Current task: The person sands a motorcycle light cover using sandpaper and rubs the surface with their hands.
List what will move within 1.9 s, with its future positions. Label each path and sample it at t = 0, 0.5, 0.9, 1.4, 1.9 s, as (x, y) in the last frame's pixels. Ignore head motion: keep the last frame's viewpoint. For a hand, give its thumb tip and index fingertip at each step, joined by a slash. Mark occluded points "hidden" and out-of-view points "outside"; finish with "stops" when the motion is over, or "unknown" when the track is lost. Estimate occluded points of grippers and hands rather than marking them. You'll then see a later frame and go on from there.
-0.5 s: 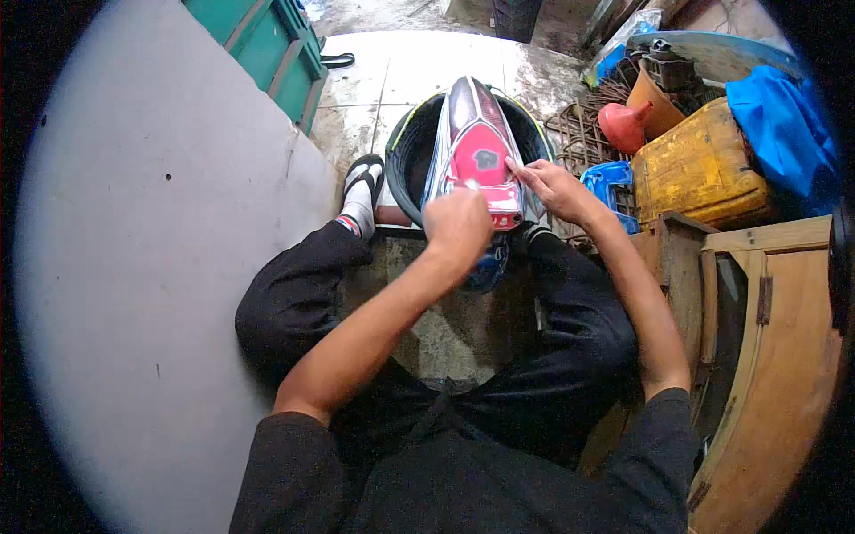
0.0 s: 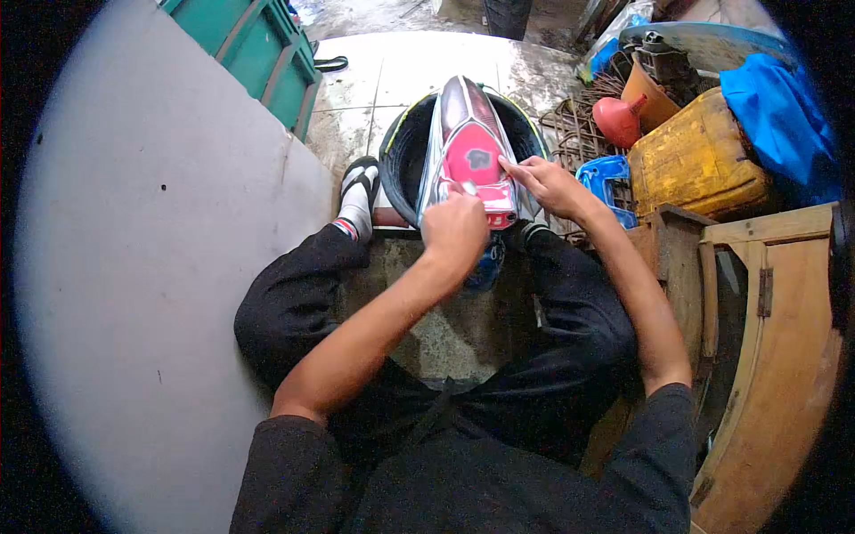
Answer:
small piece of sandpaper: (466, 188) (448, 177) (472, 190) (450, 173) (464, 185)
left hand: (469, 207)/(460, 207) (460, 195)/(452, 192) (472, 208)/(459, 206) (460, 192)/(452, 198) (468, 203)/(458, 209)

